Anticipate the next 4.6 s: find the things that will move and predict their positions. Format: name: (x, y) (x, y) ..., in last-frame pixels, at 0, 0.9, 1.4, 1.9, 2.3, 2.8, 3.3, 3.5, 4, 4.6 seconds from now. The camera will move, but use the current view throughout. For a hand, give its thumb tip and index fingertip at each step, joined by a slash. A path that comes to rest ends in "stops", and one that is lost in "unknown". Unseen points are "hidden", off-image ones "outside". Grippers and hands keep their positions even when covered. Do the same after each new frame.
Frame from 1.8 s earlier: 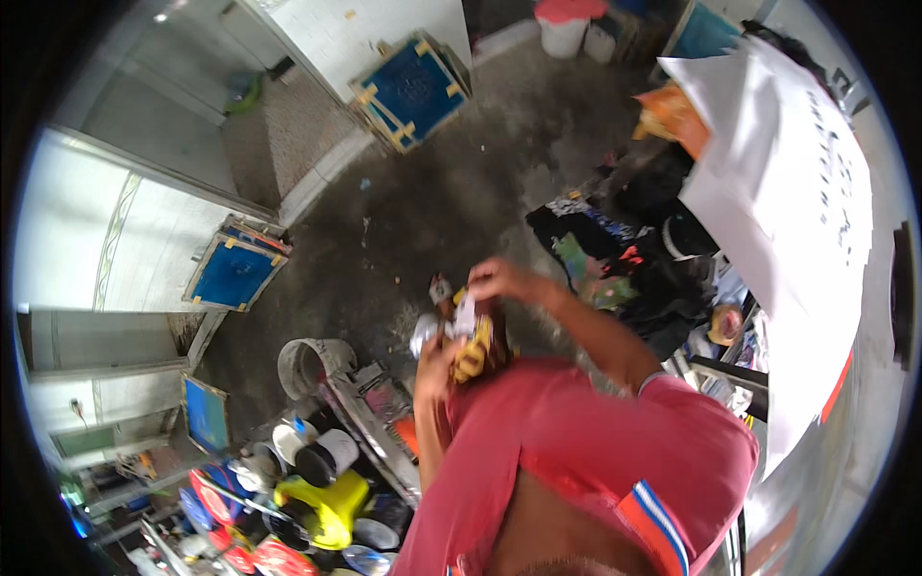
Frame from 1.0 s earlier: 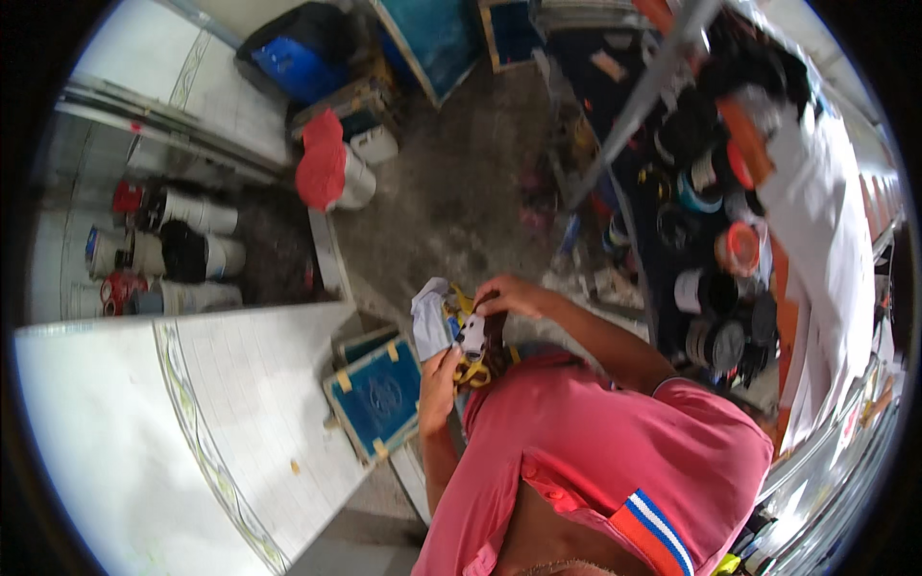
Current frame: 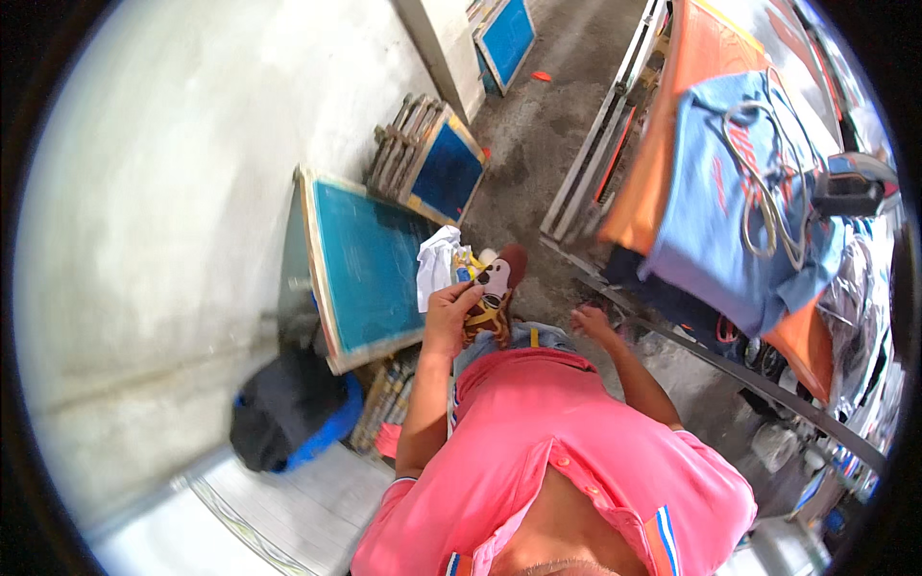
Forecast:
bundle of printed brown, blue and white fabric: (483, 288) (556, 23) outside outside outside outside outside outside hidden hidden
left hand: (479, 288)/(487, 292) (552, 13)/(557, 18) outside outside outside outside outside outside outside unknown
right hand: (572, 315)/(572, 320) (517, 231)/(509, 232) (588, 60)/(586, 68) outside outside outside unknown

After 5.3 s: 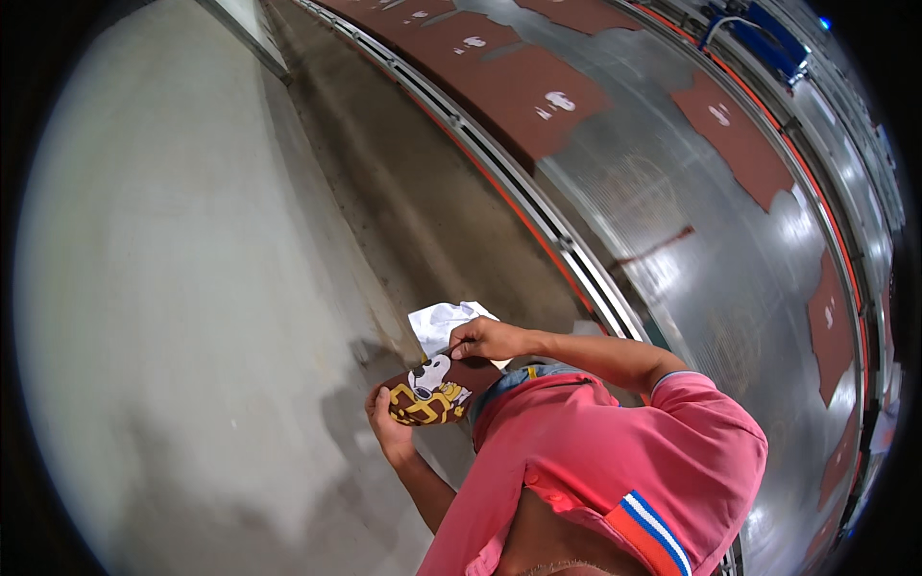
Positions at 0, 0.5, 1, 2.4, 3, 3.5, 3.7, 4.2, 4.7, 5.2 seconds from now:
bundle of printed brown, blue and white fabric: (439, 382) (354, 132) (398, 48) (431, 66) (438, 72) (440, 90) (439, 90) (438, 86) (399, 95) (423, 200)
left hand: (385, 386)/(392, 381) (335, 119)/(335, 127) (393, 33)/(393, 38) (449, 56)/(446, 57) (463, 53)/(453, 58) (379, 59)/(378, 60) (340, 97)/(341, 100) (381, 70)/(382, 74) (409, 96)/(411, 104) (427, 203)/(432, 206)
right hand: (457, 353)/(456, 352) (389, 124)/(388, 130) (425, 49)/(423, 53) (467, 69)/(470, 75) (474, 70)/(476, 77) (485, 70)/(484, 75) (483, 68)/(482, 73) (476, 65)/(477, 69) (436, 83)/(432, 85) (439, 225)/(439, 216)

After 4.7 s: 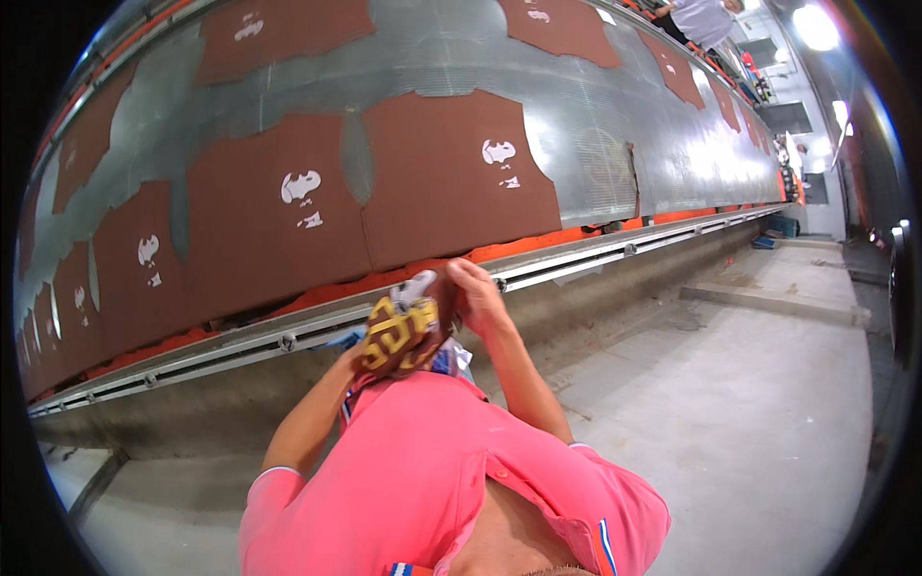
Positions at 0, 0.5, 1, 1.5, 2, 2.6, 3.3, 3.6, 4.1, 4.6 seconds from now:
bundle of printed brown, blue and white fabric: (408, 331) (541, 338) (615, 320) (693, 307) (733, 247) (753, 279) (772, 255) (778, 253) (781, 248) (785, 251)
left hand: (396, 315)/(406, 317) (555, 334)/(553, 330) (620, 300)/(618, 295) (643, 263)/(636, 258) (660, 253)/(652, 250) (726, 238)/(722, 238) (756, 221)/(752, 221) (791, 183)/(791, 175) (799, 205)/(797, 204) (785, 237)/(783, 238)
right hand: (451, 270)/(443, 276) (575, 328)/(556, 326) (625, 322)/(617, 314) (700, 300)/(694, 295) (742, 256)/(738, 253) (758, 281)/(755, 279) (774, 248)/(772, 246) (780, 243)/(778, 242) (785, 251)/(784, 249) (787, 256)/(786, 253)

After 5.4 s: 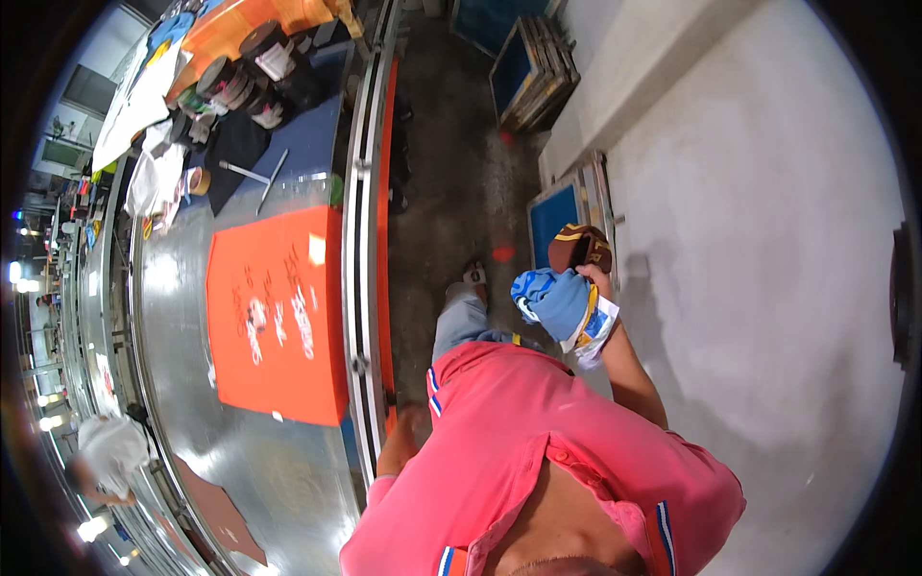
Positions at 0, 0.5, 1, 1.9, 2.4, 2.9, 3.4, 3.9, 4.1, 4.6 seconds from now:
bundle of printed brown, blue and white fabric: (569, 291) (563, 120) outside outside outside outside outside (193, 17) (180, 33) (164, 71)
left hand: (425, 397)/(427, 405) outside outside (440, 17)/(447, 18) outside outside outside (193, 31)/(197, 31) (181, 40)/(181, 44) (169, 72)/(171, 76)
right hand: (582, 267)/(566, 268) (579, 103)/(575, 106) outside outside outside outside outside (181, 13)/(183, 18) (170, 33)/(174, 34) (157, 70)/(160, 72)

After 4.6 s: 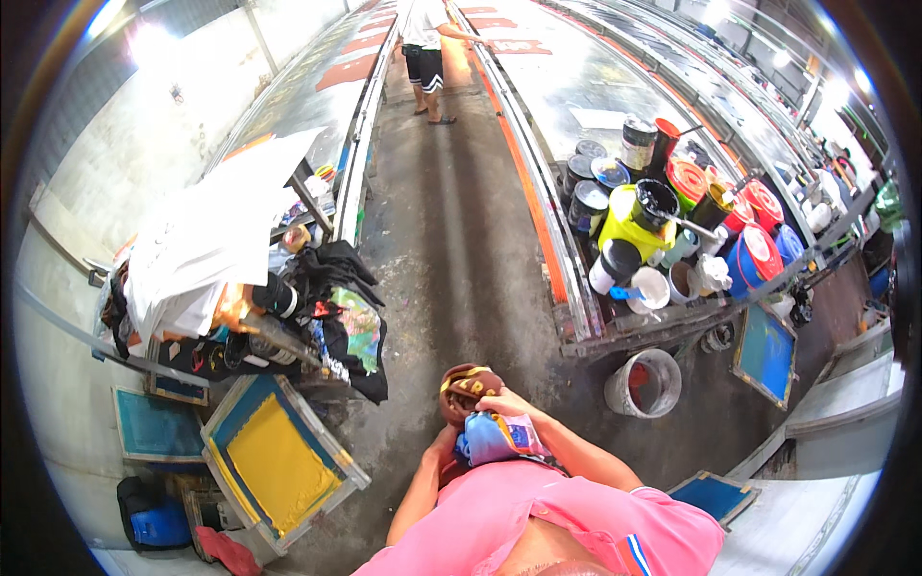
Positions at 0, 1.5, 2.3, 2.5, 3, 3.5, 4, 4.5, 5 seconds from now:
bundle of printed brown, blue and white fabric: (483, 415) (432, 117) (446, 73) (450, 63) (481, 57) (486, 72) stops
left hand: (466, 412)/(480, 413) (412, 116)/(417, 122) (437, 65)/(440, 71) (441, 58)/(443, 62) (485, 49)/(489, 54) (488, 65)/(490, 69) stops
right hand: (477, 405)/(471, 401) (452, 105)/(450, 110) (456, 74)/(455, 77) (464, 64)/(466, 68) (492, 59)/(491, 62) (496, 73)/(497, 78) stops

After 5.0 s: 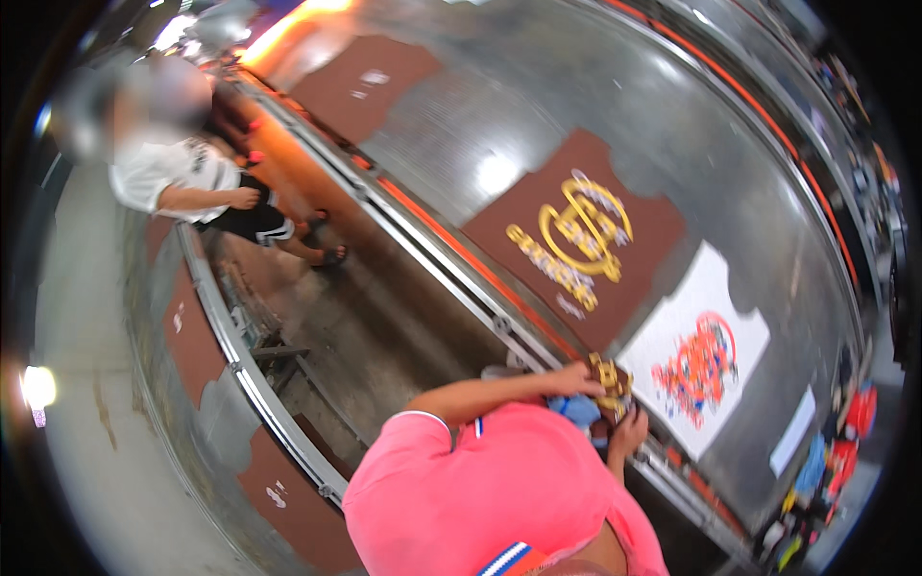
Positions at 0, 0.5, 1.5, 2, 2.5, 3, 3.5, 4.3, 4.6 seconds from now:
bundle of printed brown, blue and white fabric: (599, 393) (596, 399) (599, 405) (603, 408) (603, 407) (605, 400) (609, 406) (595, 472) (599, 475)
left hand: (602, 393)/(611, 385) (597, 395)/(599, 394) (601, 402)/(597, 400) (605, 405)/(588, 399) (609, 399)/(590, 394) (615, 396)/(612, 387) (599, 392)/(611, 378) (584, 477)/(600, 452) (579, 476)/(584, 452)
right hand: (632, 407)/(636, 403) (630, 409)/(631, 413) (627, 413)/(628, 417) (624, 417)/(623, 423) (625, 414)/(624, 421) (631, 408)/(633, 408) (643, 427)/(651, 420) (621, 458)/(613, 456) (642, 462)/(633, 443)

